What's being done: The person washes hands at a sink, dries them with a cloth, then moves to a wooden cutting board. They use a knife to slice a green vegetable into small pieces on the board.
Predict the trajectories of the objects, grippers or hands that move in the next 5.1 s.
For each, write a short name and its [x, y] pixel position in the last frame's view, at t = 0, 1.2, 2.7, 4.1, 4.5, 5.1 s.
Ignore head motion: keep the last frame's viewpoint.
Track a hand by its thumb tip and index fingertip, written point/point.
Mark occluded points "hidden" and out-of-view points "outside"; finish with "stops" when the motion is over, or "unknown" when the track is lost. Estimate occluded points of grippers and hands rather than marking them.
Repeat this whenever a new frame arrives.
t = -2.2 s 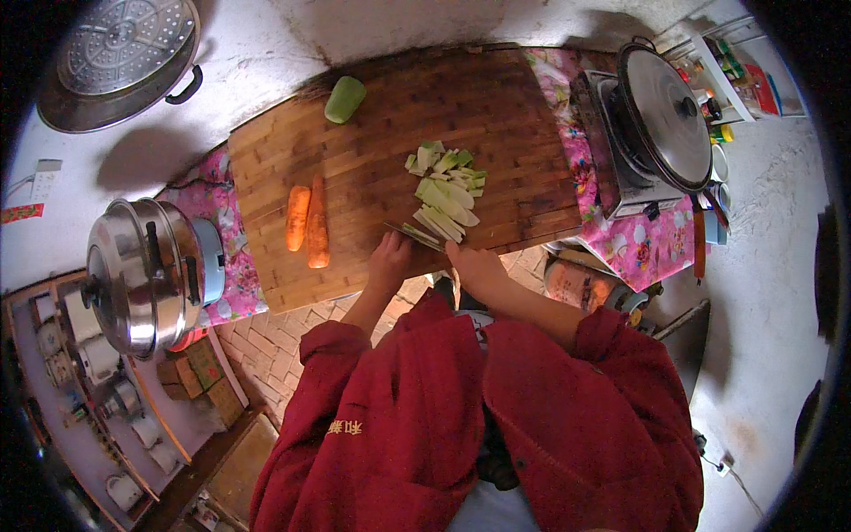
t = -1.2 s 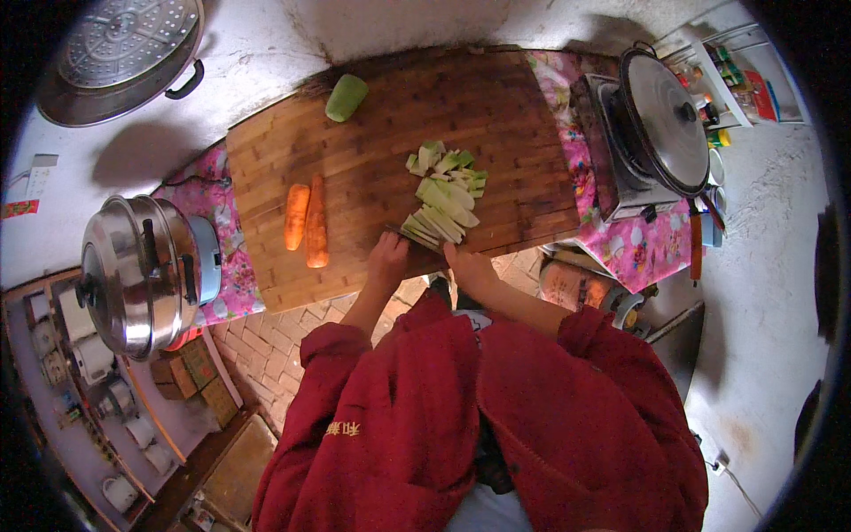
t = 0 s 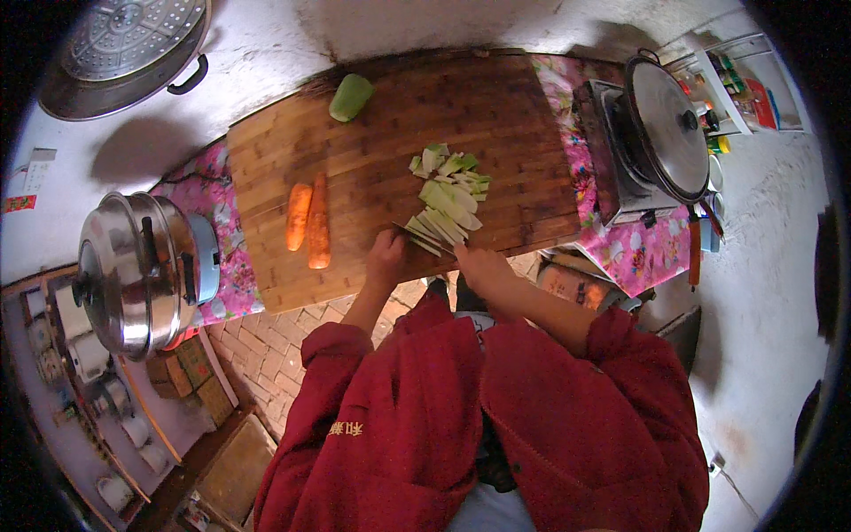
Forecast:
kitchen knife: [428, 241] [445, 205] [486, 227] [471, 215] [469, 206] [453, 226]
bunch of pale green vegetable slices: [440, 219] [440, 218] [449, 219] [419, 228] stops
left hand: [403, 244]/[403, 237] [417, 240]/[424, 218] [431, 225]/[448, 192] [408, 247]/[407, 210] stops
right hand: [468, 269]/[463, 251] [468, 243]/[478, 231] [503, 268]/[513, 260] [493, 253]/[500, 244] [488, 241]/[496, 236] [481, 261]/[485, 251]

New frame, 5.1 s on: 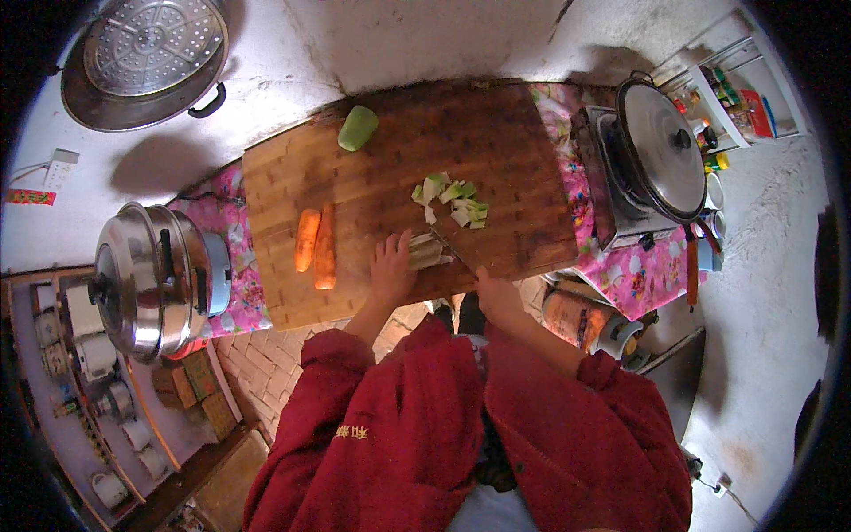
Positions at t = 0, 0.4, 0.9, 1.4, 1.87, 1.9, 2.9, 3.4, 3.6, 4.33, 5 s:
kitchen knife: [453, 251] [464, 256] [444, 241] [445, 241] [442, 242] [444, 242] [436, 250] [452, 249] [438, 255] [425, 250] [423, 253]
bunch of pale green vegetable slices: [422, 251] [423, 251] [419, 248] [410, 252] [412, 251] [413, 251] [410, 253] [414, 252] [412, 254] [411, 249] [405, 256]
left hand: [410, 271]/[408, 234] [414, 272]/[409, 235] [416, 273]/[403, 232] [413, 273]/[383, 242] [415, 261]/[391, 238] [418, 261]/[396, 237] [419, 257]/[391, 241] [421, 286]/[417, 258] [417, 285]/[417, 267] stops
right hand: [480, 285]/[484, 276] [484, 298]/[488, 283] [463, 274]/[469, 265] [468, 271]/[475, 263] [464, 274]/[470, 264] [464, 275]/[470, 264] [451, 281]/[458, 270] [468, 281]/[476, 272] [458, 293]/[465, 284] [443, 291]/[446, 272] [452, 293]/[453, 271]

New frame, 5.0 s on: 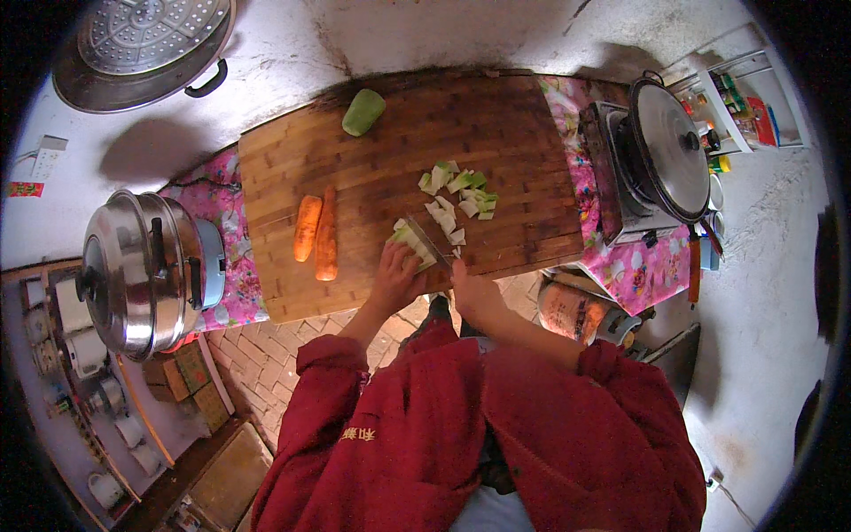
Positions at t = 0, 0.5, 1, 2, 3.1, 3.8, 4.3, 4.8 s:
kitchen knife: [429, 245] [420, 246] [429, 230] [423, 252] [414, 247] [416, 242] [422, 225] [451, 241]
left hand: [423, 276]/[419, 257] [414, 278]/[415, 255] [413, 267]/[414, 249] [416, 246]/[392, 228] [398, 254]/[395, 245] [404, 256]/[399, 245] [431, 289]/[422, 267] [420, 273]/[409, 255]
right hand: [459, 286]/[460, 264] [447, 286]/[448, 270] [457, 264]/[458, 242] [448, 284]/[449, 264] [445, 281]/[444, 263] [445, 278]/[443, 253] [450, 253]/[453, 238] [480, 272]/[488, 262]

